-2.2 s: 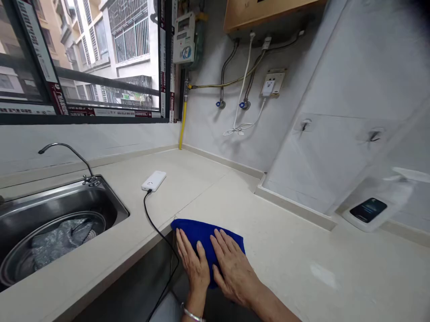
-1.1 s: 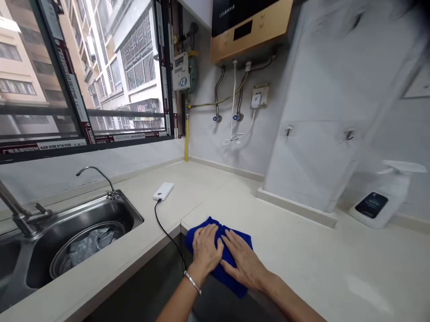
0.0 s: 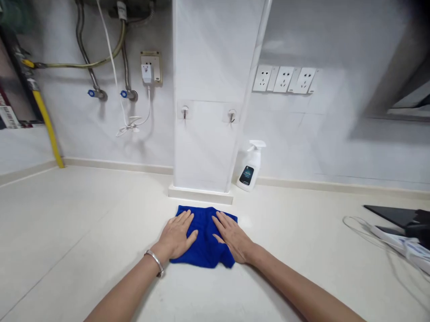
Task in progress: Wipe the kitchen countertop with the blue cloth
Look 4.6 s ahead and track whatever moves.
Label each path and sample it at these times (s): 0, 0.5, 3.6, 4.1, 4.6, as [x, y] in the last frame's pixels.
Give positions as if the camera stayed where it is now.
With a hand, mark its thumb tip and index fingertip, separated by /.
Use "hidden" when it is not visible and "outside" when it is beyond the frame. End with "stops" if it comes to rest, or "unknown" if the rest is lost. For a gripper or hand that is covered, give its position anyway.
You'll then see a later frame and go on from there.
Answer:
blue cloth: [204, 236] [198, 221] [404, 307] [376, 316] [275, 241]
left hand: [196, 230]/[194, 215] [189, 218]/[187, 206] unknown
right hand: [211, 234]/[211, 217] [204, 220]/[206, 207] [381, 296]/[392, 264] [350, 304]/[336, 267] [268, 236]/[263, 217]

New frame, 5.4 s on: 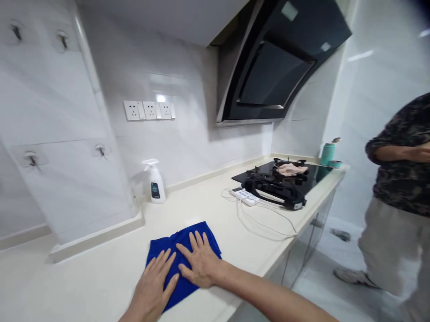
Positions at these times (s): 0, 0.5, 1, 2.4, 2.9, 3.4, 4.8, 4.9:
blue cloth: [180, 261] [167, 227] [157, 231] outside [194, 308] [229, 265] [163, 306] [162, 307]
left hand: [177, 274]/[177, 254] [165, 269]/[173, 270] [156, 263]/[165, 258] unknown
right hand: [178, 267]/[178, 243] [164, 227]/[164, 215] [154, 236]/[155, 225] outside outside/[199, 294] [226, 260]/[221, 241] [162, 300]/[162, 269] [161, 313]/[162, 277]

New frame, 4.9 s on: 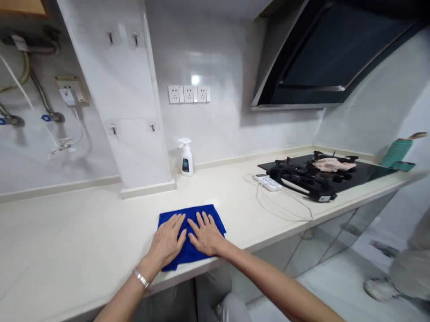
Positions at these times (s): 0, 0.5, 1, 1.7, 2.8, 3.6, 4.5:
blue cloth: [189, 234] [187, 248] [179, 230] [177, 231] [131, 229] [137, 236] [196, 261]
left hand: [184, 232]/[185, 217] [191, 258]/[190, 237] [180, 224]/[182, 217] [179, 230]/[178, 217] [131, 226]/[132, 217] [136, 234]/[135, 224] [202, 279]/[195, 253]
right hand: [189, 237]/[189, 220] [201, 239]/[195, 225] [190, 221]/[186, 209] [190, 221]/[187, 209] [135, 227]/[140, 212] [143, 233]/[144, 219] [212, 270]/[201, 251]

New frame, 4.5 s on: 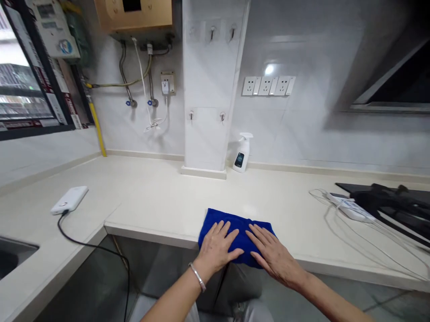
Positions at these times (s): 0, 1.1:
blue cloth: [238, 238] [219, 229]
right hand: [251, 253]/[244, 233] [230, 247]/[230, 225]

